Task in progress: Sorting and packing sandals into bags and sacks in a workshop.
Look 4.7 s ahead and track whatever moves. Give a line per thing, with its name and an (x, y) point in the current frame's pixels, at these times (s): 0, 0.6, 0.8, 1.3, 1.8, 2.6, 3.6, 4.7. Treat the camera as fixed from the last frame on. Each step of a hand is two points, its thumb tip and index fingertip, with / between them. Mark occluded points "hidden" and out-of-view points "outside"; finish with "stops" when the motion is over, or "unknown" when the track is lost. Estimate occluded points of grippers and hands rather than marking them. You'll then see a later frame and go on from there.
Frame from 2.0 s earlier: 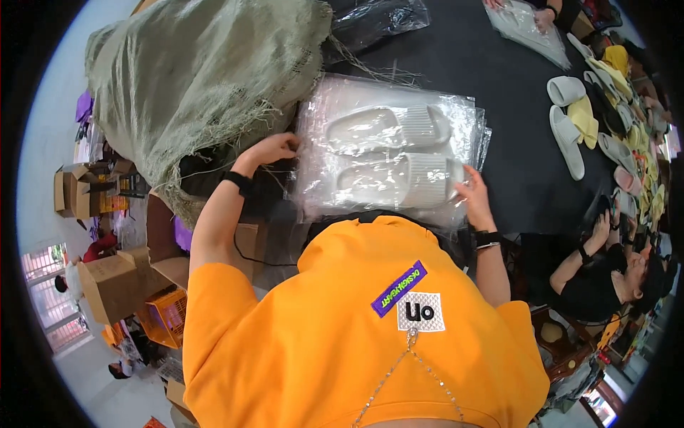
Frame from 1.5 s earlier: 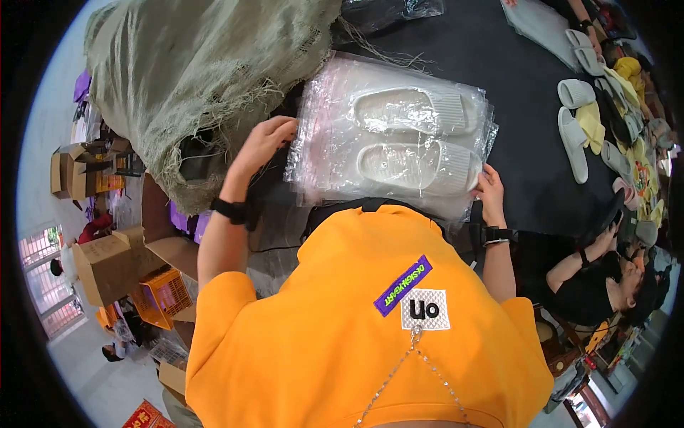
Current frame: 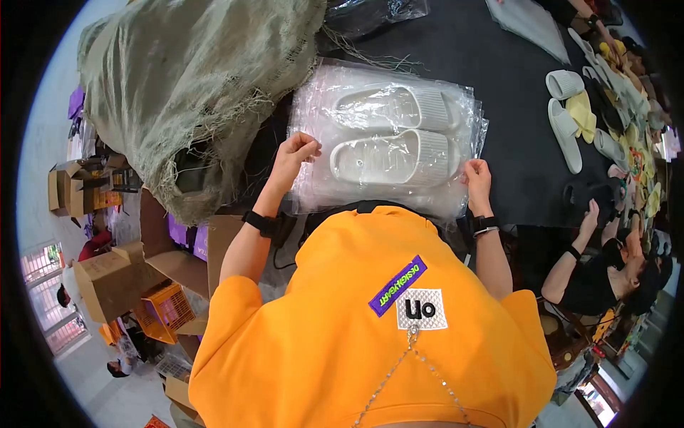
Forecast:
pair of white sandals: (395, 135) (395, 135) (395, 135) (395, 135) (402, 137) (369, 141) (419, 141) (338, 144)
left hand: (314, 142)/(317, 144) (327, 130)/(319, 98) (339, 124)/(311, 112) (329, 110)/(332, 113) (382, 147)/(394, 127) (366, 144)/(375, 134) (408, 137)/(415, 127) (328, 148)/(331, 139)
right hand: (467, 162)/(468, 163) (470, 161)/(485, 145) (442, 163)/(450, 145) (438, 164)/(446, 147) (467, 166)/(473, 161) (461, 178)/(468, 167) (445, 200)/(444, 193) (451, 199)/(449, 192)

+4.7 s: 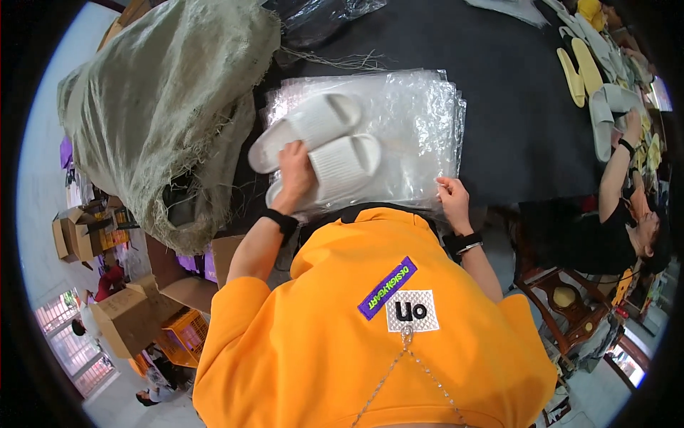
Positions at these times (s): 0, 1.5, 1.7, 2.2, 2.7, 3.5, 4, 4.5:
pair of white sandals: (318, 152) (371, 137) (394, 154) (463, 90) (545, 84) stops
left hand: (308, 158)/(310, 148) (348, 142)/(355, 129) (371, 157)/(383, 146) (318, 119)/(319, 111) (297, 146)/(297, 140) (147, 133)/(154, 133) (190, 169)/(191, 157) (131, 185)/(123, 154)
right hand: (441, 187)/(438, 181) (417, 160)/(431, 121) (432, 180)/(436, 131) (506, 129)/(516, 110) (465, 120)/(463, 109) (411, 160)/(405, 151) (401, 172)/(396, 164) (397, 172)/(392, 164)

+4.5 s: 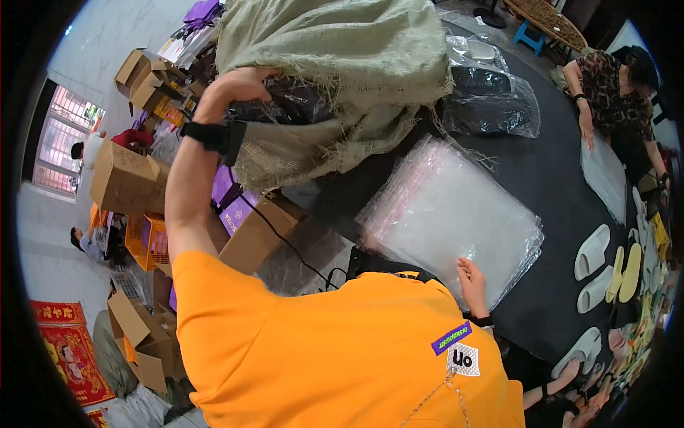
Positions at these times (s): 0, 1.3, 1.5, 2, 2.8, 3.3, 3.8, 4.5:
bagged pair of black sandals: (289, 104) (483, 248) (484, 243) (489, 233) stops
left hand: (267, 101)/(279, 71) (382, 184)/(383, 184) (376, 183)/(378, 181) (363, 174)/(365, 164) (333, 164)/(328, 140) (348, 106)/(354, 97) (299, 60)/(300, 46) (320, 20)/(316, 11)
right hand: (460, 268)/(460, 260) (505, 284)/(508, 283) (507, 282)/(510, 278) (519, 284)/(534, 283) (468, 237)/(478, 226) (466, 226)/(476, 221) (474, 201)/(476, 192) (521, 194)/(528, 184)

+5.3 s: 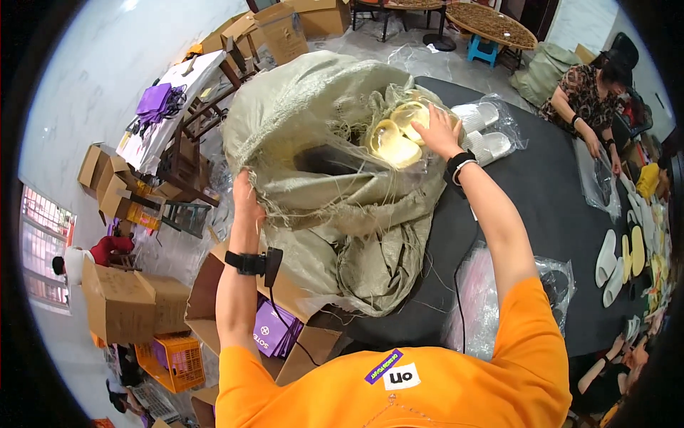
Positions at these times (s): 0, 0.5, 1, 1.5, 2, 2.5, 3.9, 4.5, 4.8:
large green woven sack: (337, 177) (340, 175) (340, 166) (333, 183) (341, 218) (285, 216) (479, 259) (404, 217) (367, 233)
left hand: (243, 165)/(255, 158) (259, 158)/(274, 156) (359, 299)/(364, 297) (246, 254)/(216, 200) (289, 269)/(282, 291) (424, 380)/(404, 378) outside (341, 287)/(339, 253) (319, 211)/(309, 190)
right hand: (413, 124)/(429, 106) (426, 84)/(421, 91) (311, 108)/(306, 120) (354, 369)/(330, 356) (404, 375)/(389, 378) (360, 171)/(350, 180) (538, 298)/(511, 238) (228, 131)/(241, 114) (330, 200)/(325, 150)

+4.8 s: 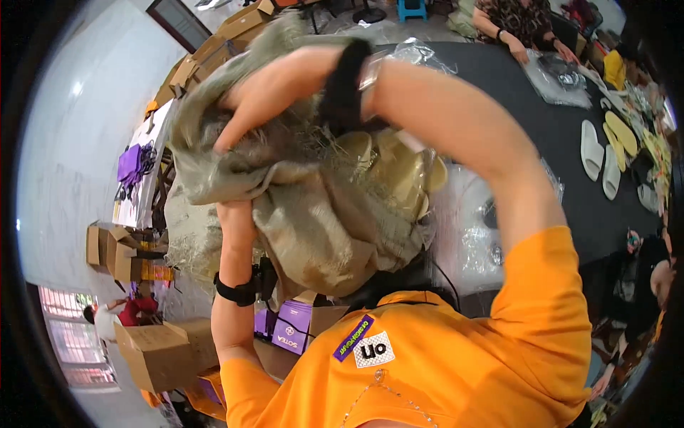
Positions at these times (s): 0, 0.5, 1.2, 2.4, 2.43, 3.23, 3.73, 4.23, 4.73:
large green woven sack: (294, 182) (281, 168) (295, 177) (303, 186) (303, 186) (299, 169) (307, 185) (293, 204) (294, 199)
left hand: (249, 176)/(240, 165) (200, 186)/(207, 159) (197, 174)/(199, 157) (168, 223)/(177, 215) (167, 220)/(173, 214) (425, 150)/(434, 131) (316, 217)/(325, 177) (276, 324)/(288, 309) (290, 334)/(276, 315)
right hand: (220, 150)/(230, 129) (350, 71)/(336, 62) (301, 6)/outside (437, 123)/(438, 91) (442, 136)/(448, 103) (379, 314)/(370, 287) (397, 276)/(398, 251) (367, 304)/(359, 284) (378, 285)/(379, 255)

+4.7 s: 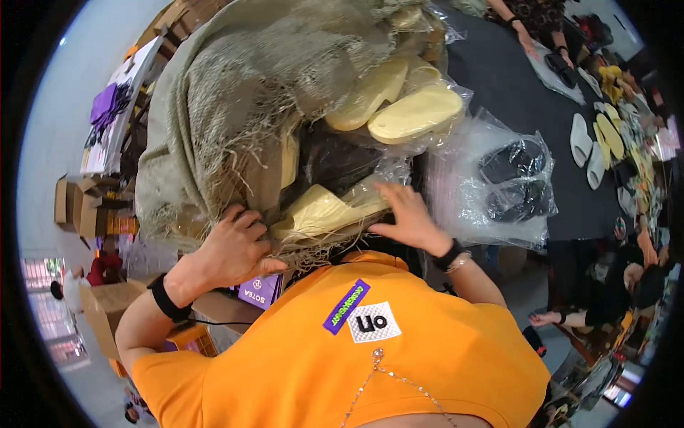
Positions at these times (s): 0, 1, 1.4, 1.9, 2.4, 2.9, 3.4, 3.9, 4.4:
stack of clear plastic bags: (486, 182) (486, 182) (486, 182) (486, 182) (486, 182) (486, 182) (488, 182) (480, 180) (512, 183)
large green woven sack: (283, 128) (287, 113) (301, 112) stops
bagged pair of black sandals: (516, 180) (516, 180) (516, 180) (516, 180) (510, 179) (500, 179) (506, 182) (495, 176) (529, 183)
left hand: (278, 273)/(261, 249) (322, 238)/(320, 207) (439, 173)/(460, 137) (491, 192)/(473, 182) (494, 188)/(492, 176) (497, 199)/(493, 203) (428, 196)/(412, 190) (428, 185)/(413, 176) (475, 188)/(461, 164)
right hand: (378, 221)/(381, 187) (406, 226)/(409, 201) (477, 254)/(476, 240) (515, 253)/(514, 242) (542, 213)/(546, 203) (549, 202)/(547, 203) (546, 205)/(540, 206) (534, 195)/(531, 190) (556, 202)/(554, 196)

